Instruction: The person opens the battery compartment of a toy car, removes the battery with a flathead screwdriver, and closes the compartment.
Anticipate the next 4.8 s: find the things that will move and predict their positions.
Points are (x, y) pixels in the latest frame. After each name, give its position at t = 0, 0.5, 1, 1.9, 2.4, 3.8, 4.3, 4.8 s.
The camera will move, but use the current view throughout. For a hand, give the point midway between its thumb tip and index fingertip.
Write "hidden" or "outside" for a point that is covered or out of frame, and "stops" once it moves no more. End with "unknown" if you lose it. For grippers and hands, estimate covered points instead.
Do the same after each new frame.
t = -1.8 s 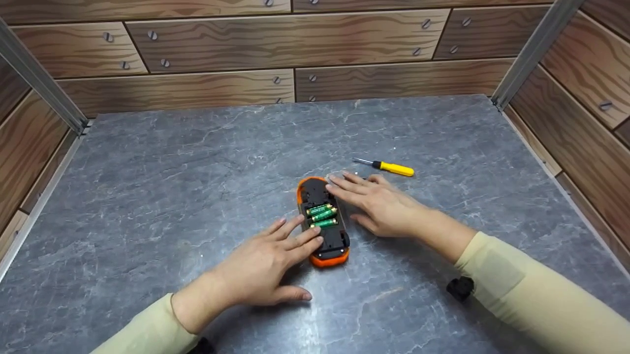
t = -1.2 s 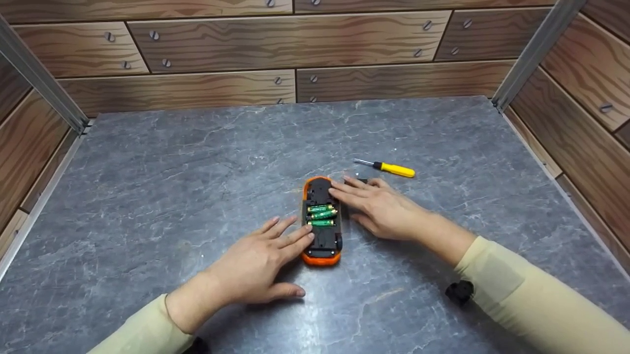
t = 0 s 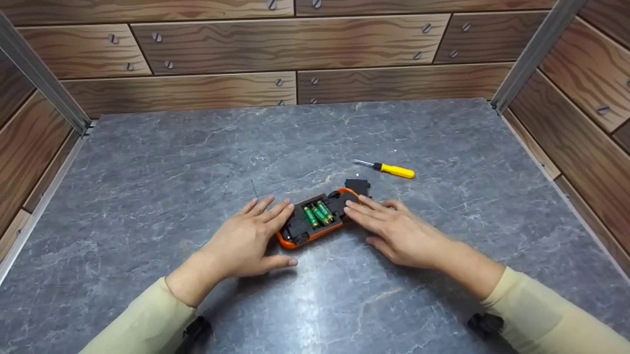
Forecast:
right hand: (363, 229) (363, 237) (363, 239) (341, 208) (335, 211) (331, 218) stops

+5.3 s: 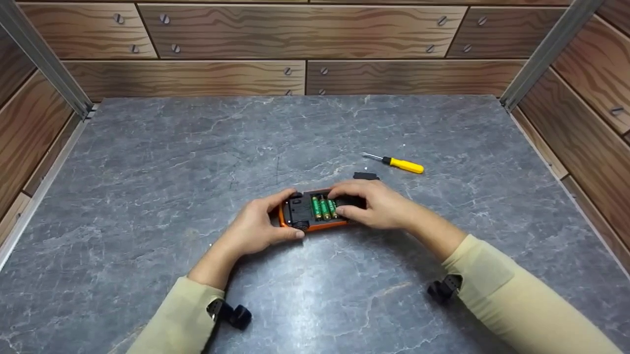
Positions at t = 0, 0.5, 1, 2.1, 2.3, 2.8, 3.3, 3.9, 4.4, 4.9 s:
green AA battery: (333, 207) (333, 206) (333, 207) (332, 206) (332, 206) (333, 207) (332, 206) (332, 201) (332, 200) (349, 179)
right hand: (342, 209) (340, 210) (341, 212) (340, 211) (341, 212) (341, 214) (340, 213) (338, 207) (338, 205) (356, 186)

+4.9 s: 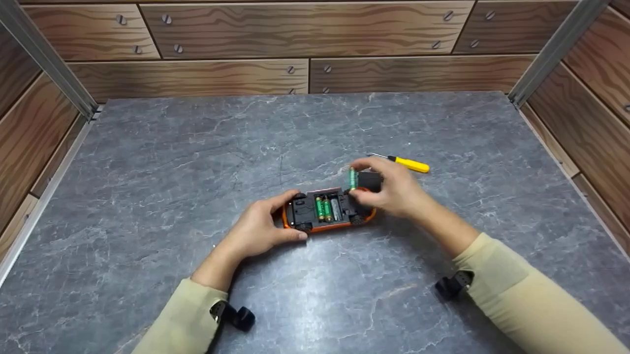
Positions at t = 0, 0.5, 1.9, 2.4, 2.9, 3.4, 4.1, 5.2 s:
green AA battery: (353, 179) (388, 178) (400, 188) stops
right hand: (360, 186) (395, 185) (403, 192) (391, 187) (353, 206) (339, 213) (336, 214) (336, 218)

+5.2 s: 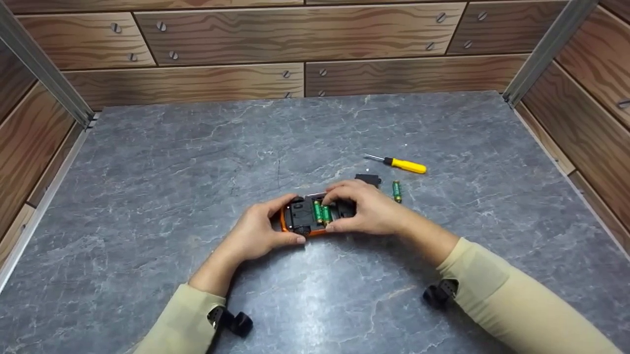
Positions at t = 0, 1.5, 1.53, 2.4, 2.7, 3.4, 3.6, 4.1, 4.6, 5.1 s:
green AA battery: (327, 214) (360, 194) (363, 192) (410, 181) (412, 185) (411, 190) (410, 191) stops
right hand: (334, 221) (366, 200) (369, 199) (416, 188) (417, 192) stops

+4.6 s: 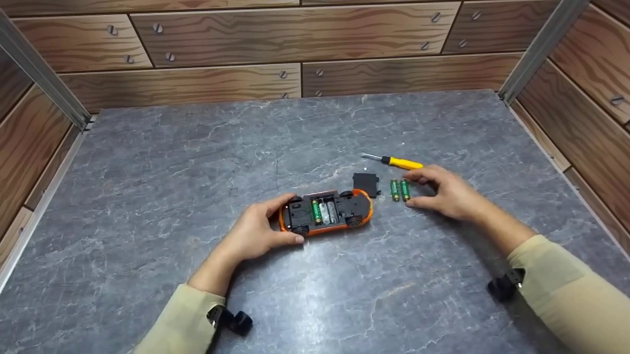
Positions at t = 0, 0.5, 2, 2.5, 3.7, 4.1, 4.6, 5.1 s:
right hand: (411, 195) (412, 191) (329, 213) (327, 215) (325, 214) (325, 216) (325, 220) (328, 222)

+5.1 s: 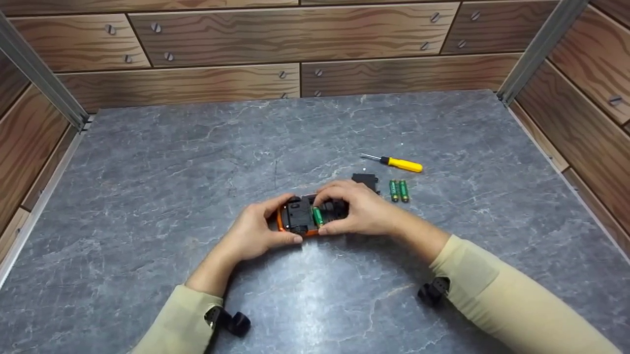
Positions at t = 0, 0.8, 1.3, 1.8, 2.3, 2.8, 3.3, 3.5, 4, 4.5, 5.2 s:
green AA battery: (318, 217) (342, 195) (391, 178) (414, 179) (417, 186) stops
right hand: (327, 223) (349, 203) (396, 185) (417, 185) (420, 192) stops

